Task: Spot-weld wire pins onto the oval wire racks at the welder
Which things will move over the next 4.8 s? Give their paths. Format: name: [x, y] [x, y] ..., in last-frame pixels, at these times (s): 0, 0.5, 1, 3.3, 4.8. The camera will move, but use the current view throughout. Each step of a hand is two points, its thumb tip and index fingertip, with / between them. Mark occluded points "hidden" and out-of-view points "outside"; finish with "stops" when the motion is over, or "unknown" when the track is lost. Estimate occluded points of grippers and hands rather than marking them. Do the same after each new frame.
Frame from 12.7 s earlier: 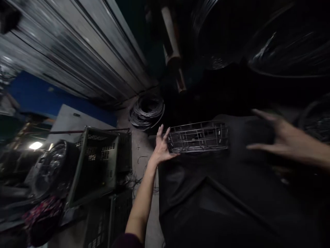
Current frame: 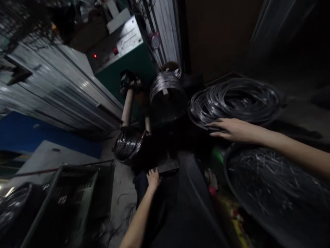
black protective sheet: [180, 207] outside [182, 245] [181, 203] outside
basin of wire rings: [235, 105] [218, 105] stops
left hand: [162, 178]/[159, 169] [140, 186]/[144, 184] [164, 198]/[164, 187] [175, 211]/[179, 207] [133, 207]/[115, 176]
right hand: [212, 135]/[205, 128] [180, 176]/[184, 178] [176, 198]/[178, 187] unknown

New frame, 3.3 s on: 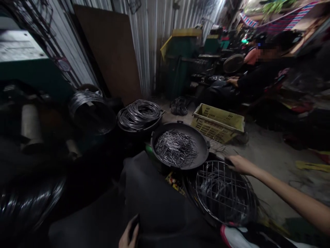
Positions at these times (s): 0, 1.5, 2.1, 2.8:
oval wire rack: hidden [80, 206] [108, 201] [99, 192]
black protective sheet: [139, 210] outside stops
left hand: [136, 223]/[138, 217] outside [96, 245]/[76, 211] [85, 245]/[51, 217]

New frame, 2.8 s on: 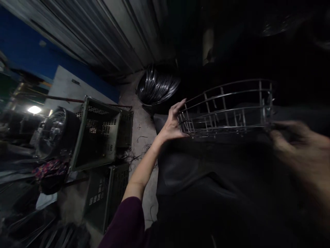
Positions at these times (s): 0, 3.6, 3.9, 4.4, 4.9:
oval wire rack: [226, 112] [215, 119] [220, 116] [221, 115] [213, 92]
left hand: [194, 139]/[183, 101] [191, 139]/[178, 104] [206, 139]/[201, 99] [207, 131]/[206, 97] [198, 114]/[197, 88]
right hand: [264, 130]/[263, 128] [262, 135]/[262, 134] [228, 122]/[227, 121] [225, 124]/[216, 119] [217, 103]/[205, 100]

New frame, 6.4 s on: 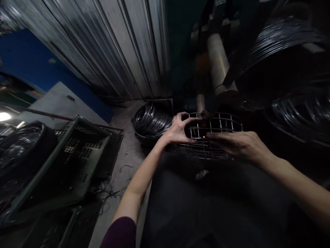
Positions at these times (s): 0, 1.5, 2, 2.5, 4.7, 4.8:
oval wire rack: [212, 135] [205, 122] [205, 121] [199, 142] [208, 123] [208, 120]
left hand: [196, 143]/[198, 119] [197, 125]/[196, 102] [183, 134]/[168, 110] [188, 153]/[184, 122] [191, 130]/[178, 103] [190, 133]/[177, 105]
right hand: [214, 138]/[208, 133] [217, 111]/[222, 113] unknown

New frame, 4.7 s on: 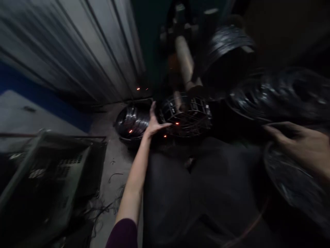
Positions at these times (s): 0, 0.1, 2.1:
oval wire rack: [185, 116] [184, 114] [200, 153]
left hand: [171, 125]/[156, 102] [171, 128]/[155, 104] [193, 170]/[185, 138]
right hand: [259, 129]/[260, 129] [278, 144]/[281, 146] outside

